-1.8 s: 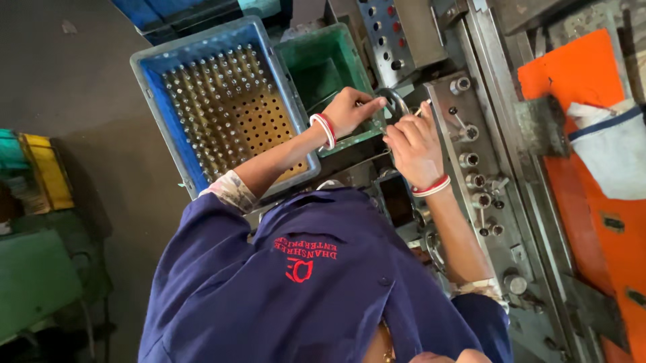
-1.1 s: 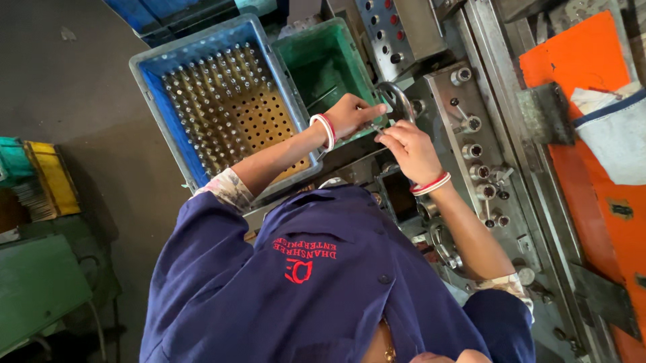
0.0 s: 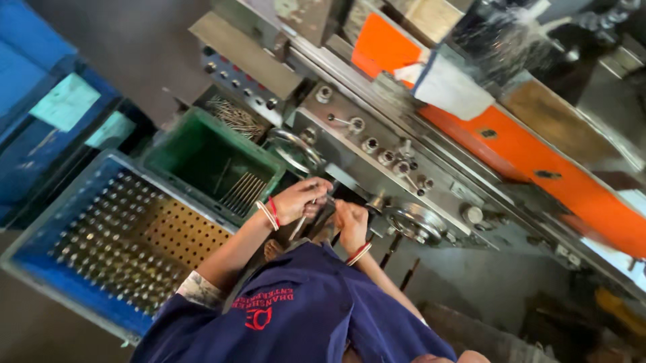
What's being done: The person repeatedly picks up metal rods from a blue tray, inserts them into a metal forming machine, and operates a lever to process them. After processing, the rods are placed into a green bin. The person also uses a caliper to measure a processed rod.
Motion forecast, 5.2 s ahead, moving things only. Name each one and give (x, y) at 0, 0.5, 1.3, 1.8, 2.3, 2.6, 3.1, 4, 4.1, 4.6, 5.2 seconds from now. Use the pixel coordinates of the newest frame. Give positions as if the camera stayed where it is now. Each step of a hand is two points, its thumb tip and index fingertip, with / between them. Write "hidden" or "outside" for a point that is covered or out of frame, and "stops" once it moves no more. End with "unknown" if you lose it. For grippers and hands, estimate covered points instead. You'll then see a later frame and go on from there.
steel rod: (301, 222) (246, 199) (255, 195) (367, 141) (544, 58) (550, 54) (558, 50) (553, 49) (554, 48) (552, 47) (569, 37)
small metal clamp collar: (315, 198) (236, 177) (253, 171) outside hidden hidden hidden hidden hidden hidden hidden
small metal clamp collar: hidden hidden hidden hidden hidden (528, 13) (528, 13) (528, 13) (528, 13) (523, 16) (515, 26)
thin metal key wrench: (332, 201) (386, 245) (381, 246) (612, 253) outside outside outside outside outside outside hidden
left hand: (324, 183)/(330, 186) (230, 160)/(237, 162) (251, 155)/(256, 155) (408, 17)/(419, 18) (586, 22)/(590, 21) (539, 70)/(534, 77) (565, 15)/(552, 35) (541, 15)/(542, 27) (540, 13)/(543, 26) (536, 2)/(540, 25) (530, 10)/(534, 12)
right hand: (339, 195)/(341, 216) (378, 233)/(380, 246) (374, 242)/(383, 248) (613, 255)/(615, 253) outside outside outside outside outside outside outside

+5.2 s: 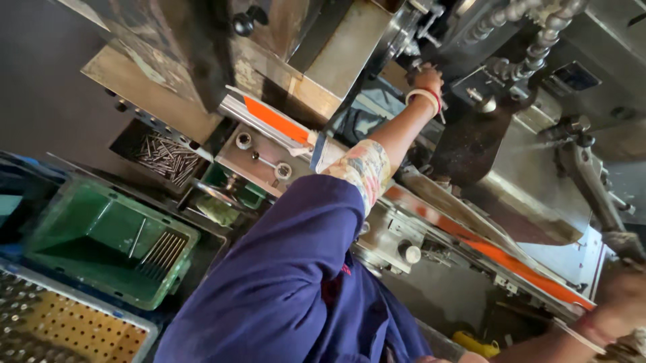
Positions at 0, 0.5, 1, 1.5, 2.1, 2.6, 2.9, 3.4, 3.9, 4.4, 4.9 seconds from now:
steel rod: (439, 109) (434, 88) (452, 74) (457, 72) (457, 72) (457, 72) (457, 72) (457, 72) hidden hidden hidden
steel rod: hidden hidden (445, 80) (446, 80) (299, 147) (181, 201) (178, 210) (173, 224) (168, 238) (154, 214) (158, 219)
small metal clamp collar: (416, 69) hidden hidden hidden (415, 62) (226, 150) (167, 178) (161, 180) (165, 188) (43, 243) (54, 242)
thin metal key wrench: hidden hidden hidden hidden hidden (239, 175) (190, 179) (191, 179) hidden hidden hidden
left hand: (439, 43)/(444, 43) (431, 46)/(428, 50) (433, 51)/(431, 49) (435, 46)/(434, 43) (453, 59)/(450, 56) (165, 144)/(171, 150) (183, 161)/(185, 177) (176, 162)/(172, 175) (163, 172)/(166, 189) (22, 235)/(50, 242) (98, 235)/(103, 235)
right hand: (598, 266)/(619, 270) (605, 262)/(627, 261) (608, 264)/(632, 260) (615, 265)/(640, 259) (289, 206)/(291, 184) (233, 176)/(237, 173) (190, 171)/(195, 186) (197, 165)/(202, 183) (178, 193)/(192, 193) (179, 202)/(175, 199) (186, 208)/(183, 203)

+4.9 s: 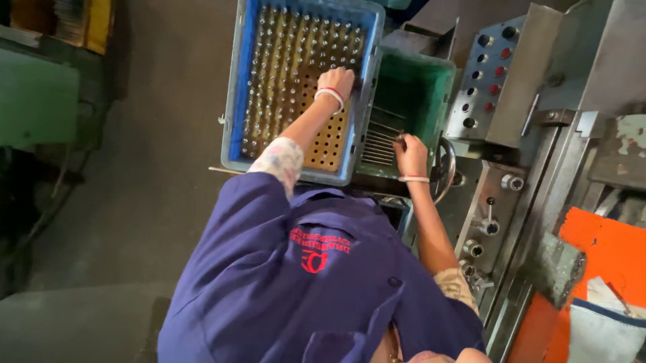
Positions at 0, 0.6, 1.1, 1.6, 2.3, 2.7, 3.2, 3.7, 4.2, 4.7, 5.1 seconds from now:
steel rod: (386, 127) hidden hidden (393, 114) stops
steel rod: hidden (399, 115) (427, 159) (432, 189) (382, 177) (369, 173) (383, 165) (396, 157) (362, 126) (371, 131) (421, 136)
small metal clamp collar: (367, 72) (384, 90) (418, 137) (434, 164) (433, 167) (427, 171) (424, 180) (432, 144) (378, 108) (386, 113) (459, 116)
thin metal key wrench: hidden hidden hidden (429, 203) (487, 207) (478, 208) (414, 207) (428, 231) (372, 305) hidden hidden
left hand: (347, 76)/(345, 79) (400, 98)/(384, 101) (429, 124)/(429, 134) (453, 180)/(448, 167) (454, 179)/(426, 182) (445, 185)/(417, 183) (437, 195)/(421, 188) (452, 140)/(440, 148) (393, 96)/(394, 101) (399, 103)/(401, 105) (473, 120)/(470, 124)
right hand: (394, 141)/(398, 137) (413, 141)/(417, 132) (429, 176)/(432, 182) (434, 204)/(429, 205) (436, 208)/(445, 204) (429, 211)/(434, 212) (406, 211)/(412, 230) (427, 231)/(425, 255) (379, 297)/(367, 304) (380, 289)/(371, 299) (384, 328)/(387, 332)

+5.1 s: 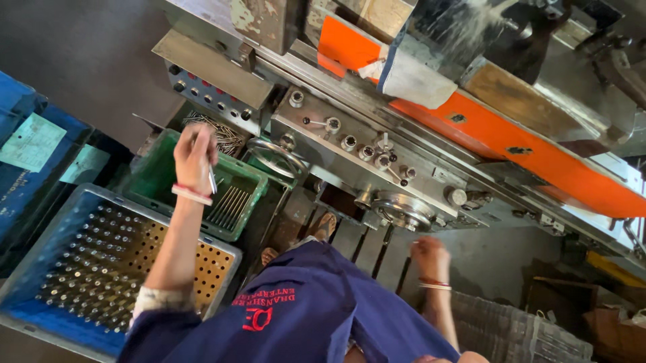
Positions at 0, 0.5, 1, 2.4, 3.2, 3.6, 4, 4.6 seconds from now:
steel rod: hidden hidden hidden (481, 31) (477, 32) (472, 34) (466, 37) (457, 40)
steel rod: (211, 176) hidden hidden (463, 55) (457, 56) (471, 53) (471, 41) (471, 23)
small metal clamp collar: hidden hidden hidden (448, 12) (445, 13) (446, 21) (441, 35) (433, 33)
small metal clamp collar: (199, 141) outside hidden hidden hidden hidden hidden (449, 10)
long metal tailstock lever: (624, 81) (624, 81) (624, 81) (633, 75) (627, 75) (632, 65) (632, 72) (626, 73)
left hand: (206, 130)/(211, 132) outside (496, 30)/(487, 38) outside/(473, 10) outside/(457, 4) outside/(465, 7) (464, 21)/(459, 29) (454, 9)/(448, 10)
right hand: (416, 242)/(420, 239) (642, 187)/(644, 186) outside outside outside outside outside outside

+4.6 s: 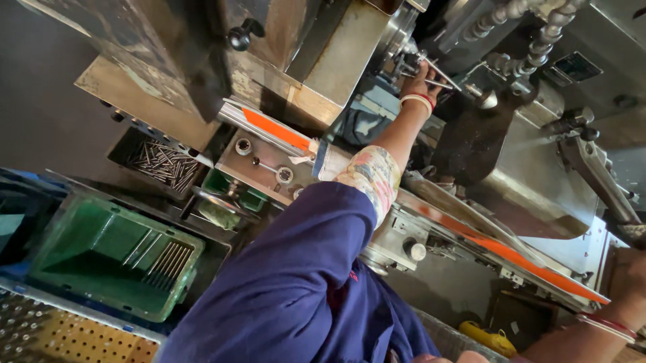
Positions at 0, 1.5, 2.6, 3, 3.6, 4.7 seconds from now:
steel rod: (430, 82) hidden hidden (151, 260) (152, 244) hidden
small metal clamp collar: (404, 71) hidden (146, 206) (145, 213) (35, 302) (104, 255)
left hand: (427, 48)/(422, 46) (278, 96)/(274, 70) (151, 189)/(148, 200) (140, 195)/(151, 206) (12, 299)/(35, 304) (91, 253)/(111, 268)
right hand: (620, 249)/(620, 244) (255, 177)/(260, 141) (166, 190)/(169, 207) (155, 224)/(157, 222) (169, 233)/(166, 228) (152, 243)/(159, 242)

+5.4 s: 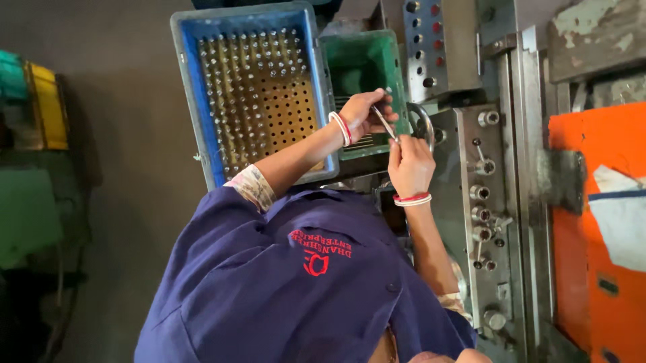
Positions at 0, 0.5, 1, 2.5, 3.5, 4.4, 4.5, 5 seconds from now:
steel rod: (385, 123) hidden hidden (349, 144) (338, 139) (492, 192) (511, 199) (618, 235)
small metal clamp collar: (374, 106) (391, 121) (389, 131) (357, 122) (343, 115) outside outside hidden
thin metal key wrench: hidden (405, 150) (401, 153) (415, 264) (403, 258) hidden hidden hidden
left hand: (382, 90)/(390, 102) (413, 127)/(403, 120) (410, 134)/(393, 146) (365, 108)/(366, 111) (350, 100)/(353, 103) outside outside outside
right hand: (390, 139)/(397, 144) (406, 154)/(407, 154) (402, 160)/(404, 161) (419, 265)/(405, 278) (401, 249)/(392, 265) outside outside outside

